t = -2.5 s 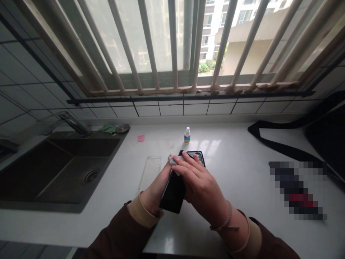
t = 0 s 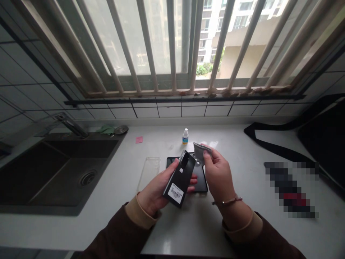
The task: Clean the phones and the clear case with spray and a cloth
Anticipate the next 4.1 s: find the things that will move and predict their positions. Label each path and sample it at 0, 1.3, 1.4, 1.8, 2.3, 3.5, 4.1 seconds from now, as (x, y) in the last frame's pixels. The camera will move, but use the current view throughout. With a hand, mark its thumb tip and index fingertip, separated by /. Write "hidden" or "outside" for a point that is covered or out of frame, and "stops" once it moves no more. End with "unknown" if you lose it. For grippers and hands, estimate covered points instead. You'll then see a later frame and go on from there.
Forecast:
dark gray phone with barcode sticker: (180, 178) (169, 166) (169, 166) (178, 179) (172, 175) (171, 168) (174, 174)
small gray cleaning cloth: (201, 152) (169, 183) (178, 174) (193, 151) (176, 169) (171, 176) (185, 156)
left hand: (179, 160)/(193, 170) (163, 153)/(179, 155) (161, 152)/(177, 153) (174, 159)/(192, 167) (171, 155)/(182, 160) (168, 154)/(181, 160) (172, 156)/(187, 159)
right hand: (203, 151)/(199, 146) (180, 188)/(165, 186) (187, 177)/(175, 170) (199, 156)/(193, 147) (181, 178)/(168, 171) (177, 186)/(160, 178) (192, 166)/(180, 151)

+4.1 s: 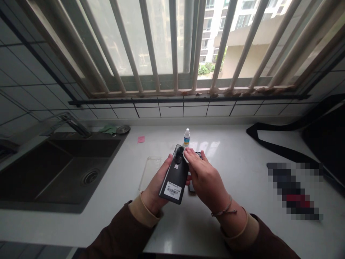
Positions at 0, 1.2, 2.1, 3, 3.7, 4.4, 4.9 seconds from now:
dark gray phone with barcode sticker: (176, 173) (175, 170) (157, 162) (176, 171) (221, 164) (216, 172) (215, 172)
small gray cleaning cloth: (187, 155) (183, 157) (163, 182) (184, 176) (217, 157) (215, 164) (214, 163)
left hand: (174, 156)/(188, 159) (170, 153)/(185, 154) (152, 151)/(165, 150) (177, 157)/(173, 154) (186, 167)/(187, 165) (184, 166)/(186, 168) (185, 166)/(186, 169)
right hand: (193, 166)/(182, 151) (191, 170)/(178, 157) (177, 194)/(160, 189) (183, 168)/(176, 169) (221, 152)/(216, 158) (217, 158)/(215, 166) (217, 159)/(215, 164)

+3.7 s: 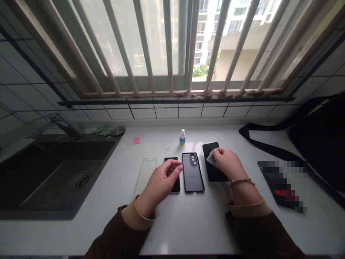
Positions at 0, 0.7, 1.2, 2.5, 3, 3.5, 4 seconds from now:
dark gray phone with barcode sticker: (215, 163) (211, 170) (210, 171) (200, 167) stops
small gray cleaning cloth: (212, 157) (211, 164) (209, 163) (197, 141) (190, 144) (193, 144) (193, 144)
left hand: (182, 167)/(183, 166) (180, 166)/(182, 169) (181, 167)/(182, 169) (147, 162)/(145, 161) (142, 165)/(144, 160) (139, 165)/(143, 161) (139, 165)/(142, 162)
right hand: (215, 152)/(211, 158) (212, 158)/(211, 166) (212, 159)/(210, 163) (201, 134)/(198, 132) (194, 137)/(193, 136) (166, 177)/(164, 159) (170, 200)/(160, 157)

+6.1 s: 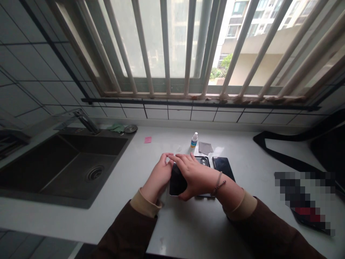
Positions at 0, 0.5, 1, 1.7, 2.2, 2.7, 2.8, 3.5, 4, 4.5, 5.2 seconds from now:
black phone with light rim: (177, 179) (188, 179) (193, 184) (189, 181) (179, 168) (178, 166) (180, 166) (183, 172) (187, 183) (181, 183) (180, 183)
clear phone case: (166, 180) (188, 180) (194, 185) (191, 182) (180, 170) (179, 167) (181, 167) (184, 173) (187, 183) (181, 184) (180, 184)
black-rimmed phone case: (204, 173) (204, 173) (204, 173) (204, 173) (204, 173) (204, 173) (204, 173) (204, 173) (204, 173) (204, 173) (211, 179)
left hand: (176, 159)/(174, 156) (183, 159)/(182, 155) (188, 163)/(188, 159) (182, 157)/(187, 162) (168, 150)/(171, 154) (165, 149)/(169, 153) (165, 149)/(169, 154) (172, 151)/(176, 156) (195, 174)/(185, 157) (188, 177)/(182, 161) (184, 169)/(176, 160)
right hand: (180, 199)/(168, 156) (200, 152)/(194, 163) (198, 156)/(200, 172) (195, 158)/(198, 175) (185, 179)/(194, 195) (183, 177)/(188, 193) (180, 187)/(184, 197) (190, 164)/(187, 174) (191, 162)/(189, 167) (197, 160)/(196, 159) (210, 164)/(214, 167)

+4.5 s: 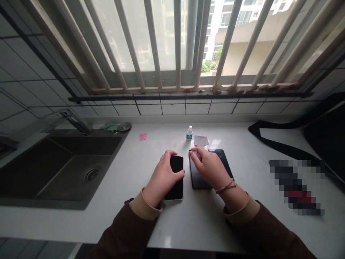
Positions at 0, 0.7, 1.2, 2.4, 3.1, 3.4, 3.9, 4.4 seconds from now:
dark gray phone with barcode sticker: (224, 164) (224, 164) (224, 164) (224, 164) (219, 168) (219, 165) (199, 170) (194, 170)
black phone with light rim: (175, 178) (175, 178) (173, 166) stops
clear phone case: (175, 178) (175, 179) (173, 167) stops
black-rimmed phone case: (199, 171) (201, 170) (199, 164) (186, 166) (173, 155) (172, 155) (182, 163) (192, 171)
left hand: (183, 171)/(177, 156) (179, 163)/(171, 156) (182, 169)/(171, 156) (195, 170)/(196, 158) (165, 148)/(183, 157) (165, 150)/(182, 157) (179, 153)/(185, 153) (188, 159)/(194, 157)
right hand: (191, 154)/(191, 152) (206, 156)/(209, 160) (206, 151)/(208, 155) (193, 151)/(193, 156) (211, 160)/(219, 156) (212, 158)/(221, 153) (188, 159)/(195, 144) (192, 153)/(195, 144)

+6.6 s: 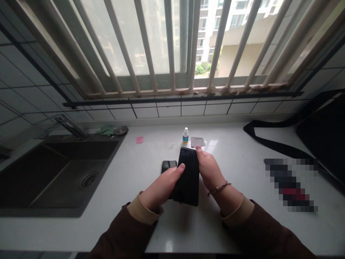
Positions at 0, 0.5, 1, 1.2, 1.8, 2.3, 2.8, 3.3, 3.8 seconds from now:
dark gray phone with barcode sticker: (188, 176) (166, 155) (168, 154) (166, 153) (168, 152) (192, 177) (191, 176) (200, 182) (200, 179)
black-rimmed phone case: (188, 177) (166, 156) (168, 155) (166, 154) (168, 153) (192, 177) (191, 177) (200, 182) (200, 180)
left hand: (186, 164)/(193, 175) (162, 150)/(172, 155) (167, 151)/(171, 163) (164, 151)/(170, 166) (168, 152)/(171, 168) (192, 174)/(187, 189) (191, 169)/(186, 183) (197, 180)/(191, 188) (181, 172)/(176, 161)
right hand: (196, 145)/(189, 159) (180, 159)/(180, 183) (182, 155)/(188, 178) (176, 164)/(179, 182) (180, 158)/(184, 180) (197, 144)/(188, 148) (185, 153)/(191, 147) (186, 160)/(193, 156) (189, 160)/(197, 155)

